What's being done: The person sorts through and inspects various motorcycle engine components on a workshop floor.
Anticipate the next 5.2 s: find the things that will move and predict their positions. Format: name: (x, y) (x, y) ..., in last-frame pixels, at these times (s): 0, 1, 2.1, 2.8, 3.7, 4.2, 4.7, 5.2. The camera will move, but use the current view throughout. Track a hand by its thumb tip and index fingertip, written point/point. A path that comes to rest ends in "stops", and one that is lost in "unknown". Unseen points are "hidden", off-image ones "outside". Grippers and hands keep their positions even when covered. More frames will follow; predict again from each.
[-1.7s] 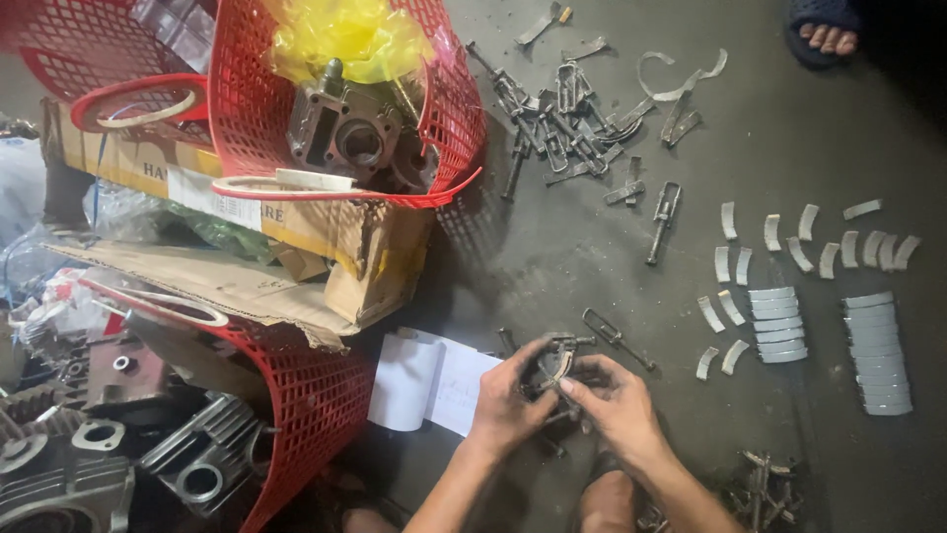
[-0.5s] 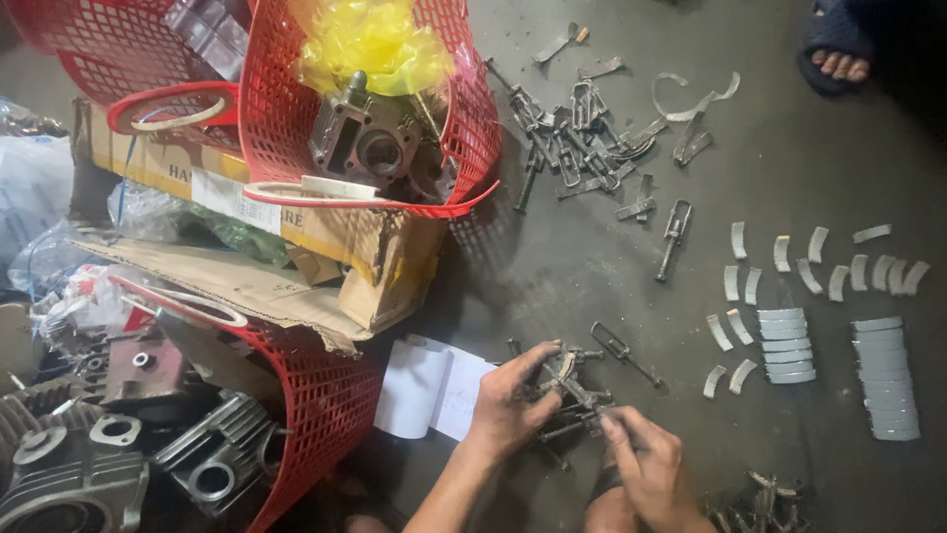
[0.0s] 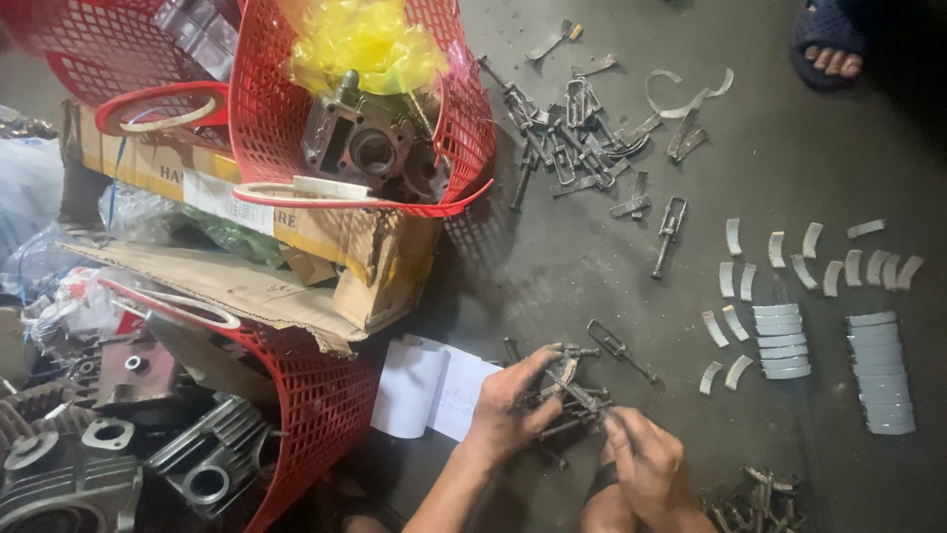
screw clamp with curved shoe: (577, 389) (585, 404) (610, 405) (607, 403) (600, 405) (583, 400) (577, 405) (583, 388)
left hand: (556, 397)/(555, 349) (570, 424)/(576, 374) (587, 424)/(591, 380) (583, 420)/(586, 375) (585, 427)/(591, 368) (568, 409)/(567, 358) (568, 408)/(570, 365) (586, 427)/(571, 335)
right hand: (612, 421)/(613, 412) (598, 394)/(593, 384) (629, 402)/(627, 381) (626, 402)/(626, 382) (616, 395)/(614, 390) (615, 447)/(625, 418) (627, 442)/(620, 428) (628, 443)/(629, 426)

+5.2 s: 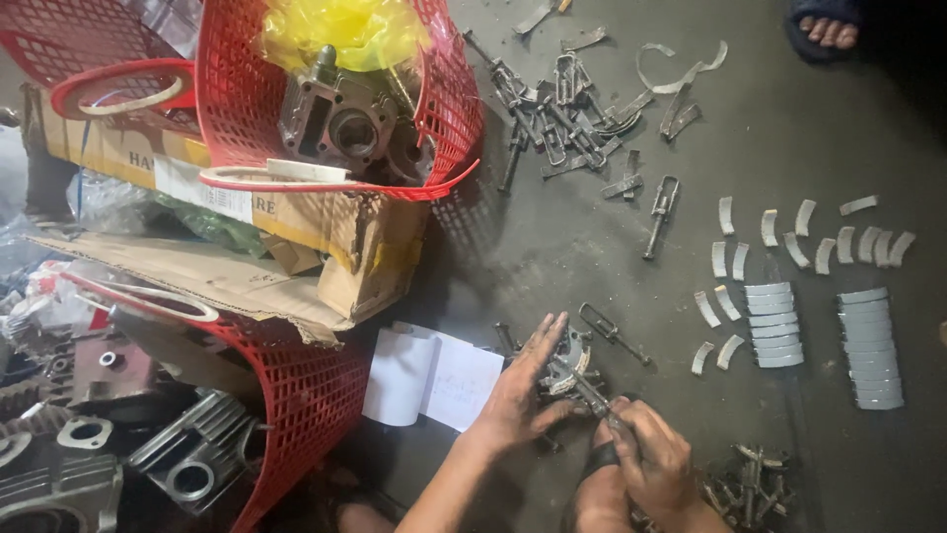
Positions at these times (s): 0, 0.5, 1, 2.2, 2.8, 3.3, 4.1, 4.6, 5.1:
screw clamp with curved shoe: (574, 373) (566, 390) (577, 394) (533, 366) (559, 383) (555, 380) (587, 391) (567, 368) (587, 364)
dark loop clamp with long bolt: (611, 332) (611, 332) (611, 332) (621, 323) (611, 395) (610, 390) (654, 412) (639, 402) (664, 438)
left hand: (577, 412)/(561, 321) (554, 396)/(565, 351) (569, 412)/(574, 368) (524, 367)/(522, 335) (545, 393)/(561, 380) (548, 397)/(563, 381) (574, 393)/(583, 342) (549, 378)/(558, 330) (523, 371)/(521, 282)
right hand: (619, 427)/(620, 410) (586, 417)/(597, 371) (584, 396)/(586, 379) (612, 338)/(611, 317) (579, 396)/(605, 371) (586, 374)/(606, 370) (640, 380)/(625, 409) (629, 379)/(615, 402) (636, 425)/(637, 409)

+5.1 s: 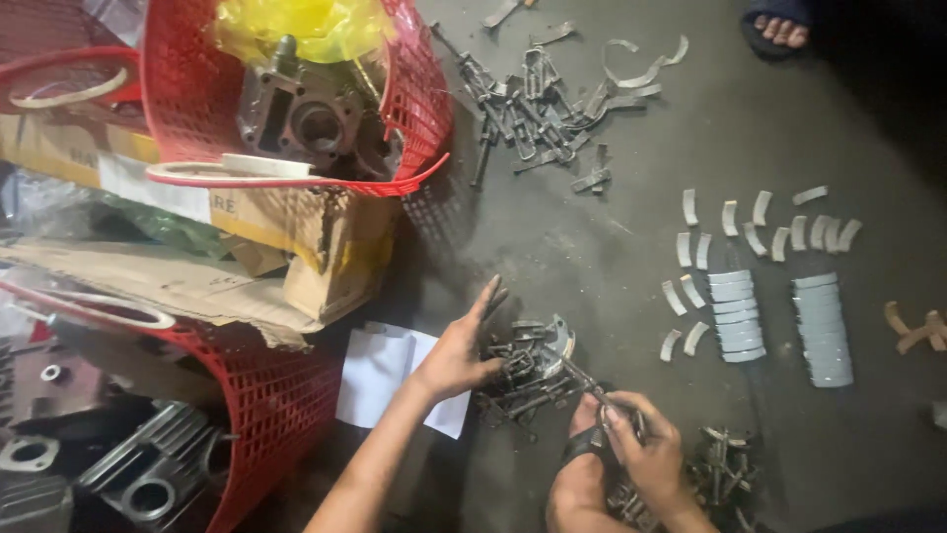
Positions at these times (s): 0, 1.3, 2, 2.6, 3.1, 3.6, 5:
screw clamp with curved shoe: (564, 355) (715, 408) stops
bunch of dark metal screw clamps: (528, 376) (528, 376) (525, 351) (500, 275) (504, 265) (515, 252) (515, 252)
small white notepad: (400, 379) (400, 379) (400, 379) (379, 414) (398, 425) stops
dark metal screw clamp: hidden hidden hidden hidden hidden (444, 320) (484, 338)
left hand: (500, 365)/(496, 276) (483, 327)/(457, 328) (487, 344)/(477, 304) (418, 364)/(404, 357) (488, 334)/(464, 313) (456, 323)/(422, 304) (478, 335)/(473, 328)
right hand: (612, 412)/(612, 397) (648, 416)/(681, 400) (525, 420)/(499, 362) (512, 310)/(509, 259) (516, 346)/(527, 311) (512, 328)/(525, 312) (763, 373)/(778, 354)

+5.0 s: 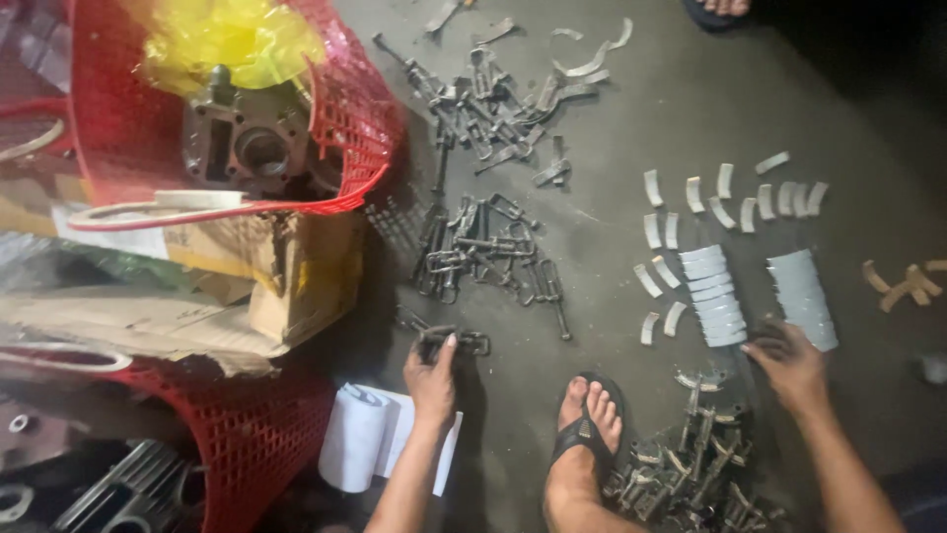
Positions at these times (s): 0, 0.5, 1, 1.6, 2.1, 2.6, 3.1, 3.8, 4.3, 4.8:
dark metal screw clamp: (459, 342) (465, 336) (455, 328) (463, 331) (470, 328) stops
curved silver metal shoe: (761, 335) (770, 335) (652, 342) (486, 329) stops
curved grey lining strip: (673, 317) (673, 317) (673, 317) (673, 317) (673, 317) (673, 317) (674, 319) (494, 345) (489, 332) (484, 325)
left hand: (452, 340)/(447, 334) (445, 335)/(443, 328) (447, 328)/(446, 322) (453, 332)/(452, 321) (461, 331)/(459, 320) stops
right hand: (746, 348)/(760, 326) (753, 345)/(764, 325) (671, 366)/(682, 349) (507, 340)/(513, 327) (503, 339)/(511, 317) (660, 346)/(669, 350) (663, 336)/(673, 343) (517, 350)/(511, 364) (505, 332)/(497, 344) (510, 317)/(514, 318)

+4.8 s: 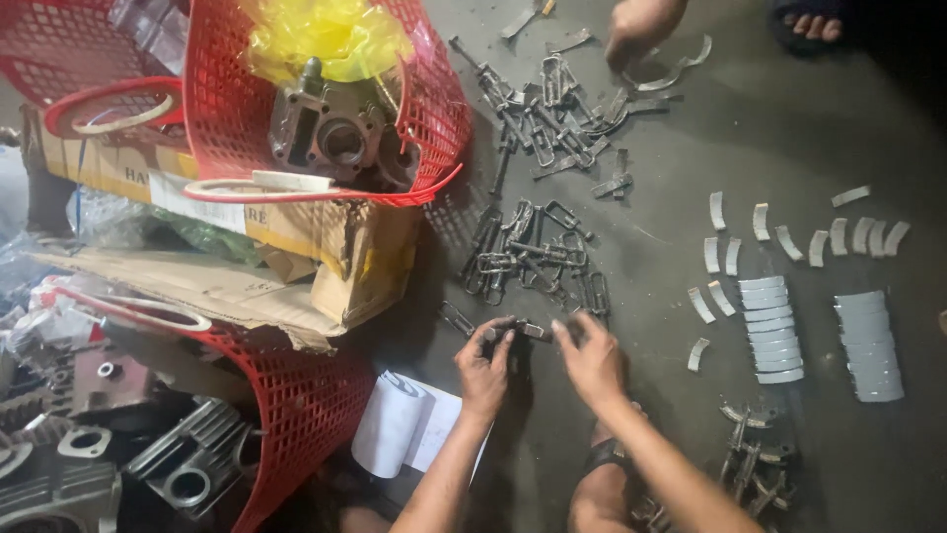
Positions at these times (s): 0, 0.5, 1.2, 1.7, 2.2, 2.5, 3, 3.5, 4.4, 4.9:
dark metal screw clamp: (518, 327) (520, 328) (520, 329) (520, 324) (519, 327) (516, 330) (516, 328) (518, 325) (533, 338) (510, 404)
curved silver metal shoe: (533, 332) (533, 331) (535, 333) (530, 327) (528, 330) (518, 332) (524, 328) (520, 325) (518, 336) (482, 382)
curved dark metal backing band: hidden (529, 250) (544, 331) (534, 326) (532, 329) (517, 327) (527, 328) (527, 325) (520, 328) (494, 375)
left hand: (509, 334)/(507, 321) (509, 335)/(508, 322) (509, 332)/(506, 320) (514, 330)/(511, 317) (513, 330)/(509, 317) (517, 330)/(510, 320) (517, 327)/(508, 312) (503, 337)/(504, 302) (531, 339)/(509, 324) (491, 399)/(473, 366)
right hand: (555, 326)/(558, 327) (557, 280)/(550, 263) (562, 345)/(570, 332) (541, 343)/(541, 315) (536, 339)/(536, 317) (536, 342)/(537, 318) (534, 341)/(542, 318) (530, 343)/(529, 302) (549, 356)/(555, 337) (507, 392)/(512, 373)

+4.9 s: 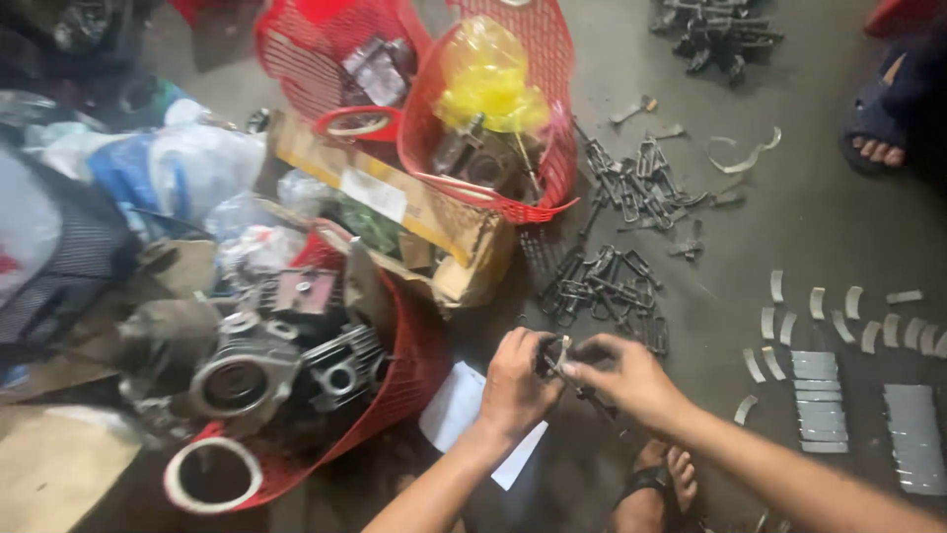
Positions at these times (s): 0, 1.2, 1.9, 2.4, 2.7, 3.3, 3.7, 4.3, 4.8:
dark metal screw clamp: (574, 378) (522, 460) (525, 454) (511, 432) (507, 431) (506, 426) (508, 423) (503, 419) (498, 423)
curved silver metal shoe: (553, 357) (501, 422) (500, 421) (486, 406) (481, 401) (479, 396) (477, 399) (472, 401) (469, 405)
curved dark metal backing band: (564, 352) (518, 417) (517, 416) (497, 407) (491, 400) (489, 397) (487, 400) (481, 400) (479, 404)
left hand: (559, 370)/(550, 340) (501, 458)/(498, 406) (505, 454)/(498, 395) (480, 440)/(485, 380) (476, 438)/(479, 378) (474, 437)/(477, 372) (474, 436)/(474, 371) (469, 435)/(467, 377) (469, 436)/(466, 382)
right hand: (572, 368)/(576, 357) (524, 429)/(522, 419) (522, 427)/(522, 418) (522, 480)/(544, 449) (533, 459)/(545, 459) (535, 455)/(549, 440) (539, 446)/(550, 433) (546, 433)/(542, 438) (542, 443)/(543, 433)

